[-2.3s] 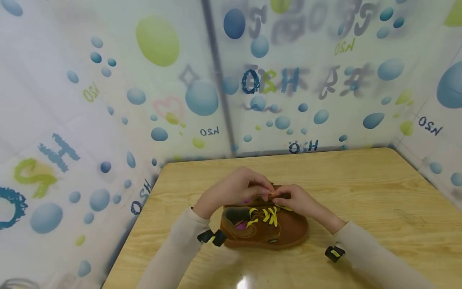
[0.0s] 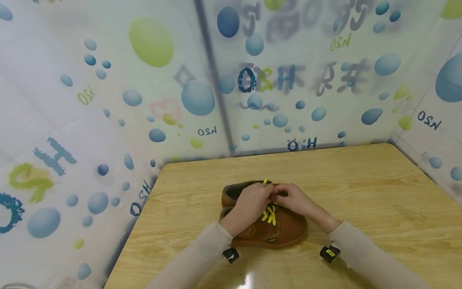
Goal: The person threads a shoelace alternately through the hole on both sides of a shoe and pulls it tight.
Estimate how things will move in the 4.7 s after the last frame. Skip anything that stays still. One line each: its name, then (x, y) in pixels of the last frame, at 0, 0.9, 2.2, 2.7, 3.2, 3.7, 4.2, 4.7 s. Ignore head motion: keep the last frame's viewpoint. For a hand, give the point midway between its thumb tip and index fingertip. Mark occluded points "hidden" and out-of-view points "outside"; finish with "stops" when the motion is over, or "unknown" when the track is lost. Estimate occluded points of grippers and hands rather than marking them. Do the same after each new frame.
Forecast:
yellow shoelace: (267, 184) (266, 192) (263, 192) (262, 189) (264, 190) (266, 190) (268, 190) (271, 191)
left hand: (267, 197) (267, 195) (248, 189) (238, 177) unknown
right hand: (266, 197) (268, 200) (269, 202) (268, 199) (269, 198) (269, 198) (270, 197) (278, 185)

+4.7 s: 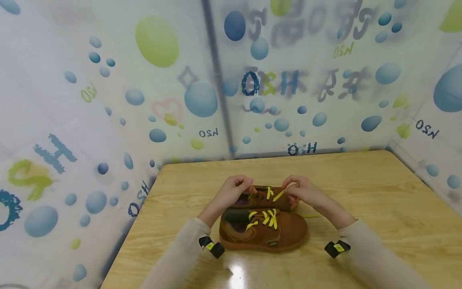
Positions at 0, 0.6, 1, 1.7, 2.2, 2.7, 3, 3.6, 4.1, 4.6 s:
left hand: (248, 185) (243, 186) (260, 191) (256, 185) (258, 188) (260, 190) (255, 175) (240, 197) (249, 193) (251, 187)
right hand: (280, 188) (296, 149) (267, 169) (262, 185) (259, 184) (261, 182) (266, 178) (267, 186) stops

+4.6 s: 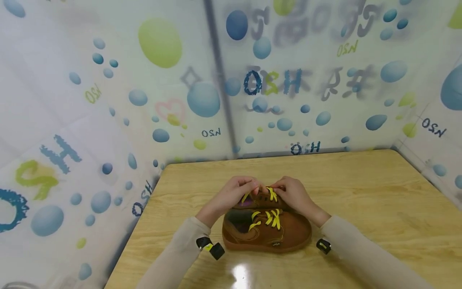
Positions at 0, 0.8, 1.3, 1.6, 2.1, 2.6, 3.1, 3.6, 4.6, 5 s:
yellow shoelace: (268, 193) (257, 190) (262, 192) hidden hidden hidden hidden (264, 190) (266, 189) (266, 193)
left hand: (253, 187) (250, 191) (256, 194) (255, 200) (258, 202) (258, 202) (262, 201) (255, 195) (260, 191) (256, 192)
right hand: (269, 188) (261, 196) stops

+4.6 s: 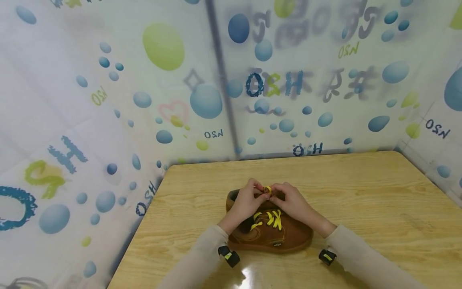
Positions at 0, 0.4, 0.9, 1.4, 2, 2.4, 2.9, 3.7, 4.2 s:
yellow shoelace: (267, 189) (267, 194) (251, 193) (258, 192) (267, 195) (267, 196) (268, 196) (269, 194) (260, 188)
left hand: (261, 191) (257, 192) (220, 184) (236, 182) (247, 201) (249, 205) (250, 201) (253, 180) (249, 166)
right hand: (264, 196) (265, 196) (264, 194) (263, 194) (263, 194) (263, 194) (263, 194) (267, 188) (262, 189)

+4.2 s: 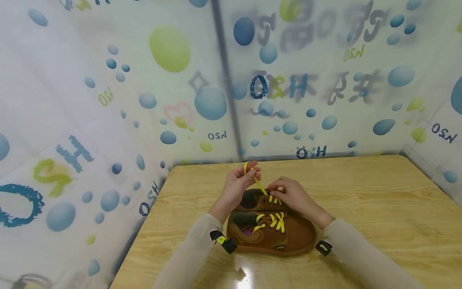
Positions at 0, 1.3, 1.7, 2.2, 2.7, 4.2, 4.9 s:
yellow shoelace: (263, 189) (273, 197) (271, 193) (270, 194) (271, 189) (268, 193) (268, 192)
left hand: (253, 168) (262, 182) (265, 184) (266, 184) (266, 187) (254, 181) (256, 199)

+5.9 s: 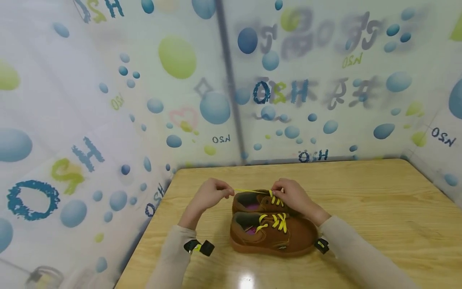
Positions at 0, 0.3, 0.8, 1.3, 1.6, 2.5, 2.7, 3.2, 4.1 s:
yellow shoelace: (267, 194) (269, 195) (268, 197) (264, 196) (265, 199) (268, 199) (268, 194) (263, 207) (262, 199)
left hand: (231, 192) (241, 184) (249, 194) (257, 200) (259, 199) (264, 197) (266, 203) (244, 175) (251, 204)

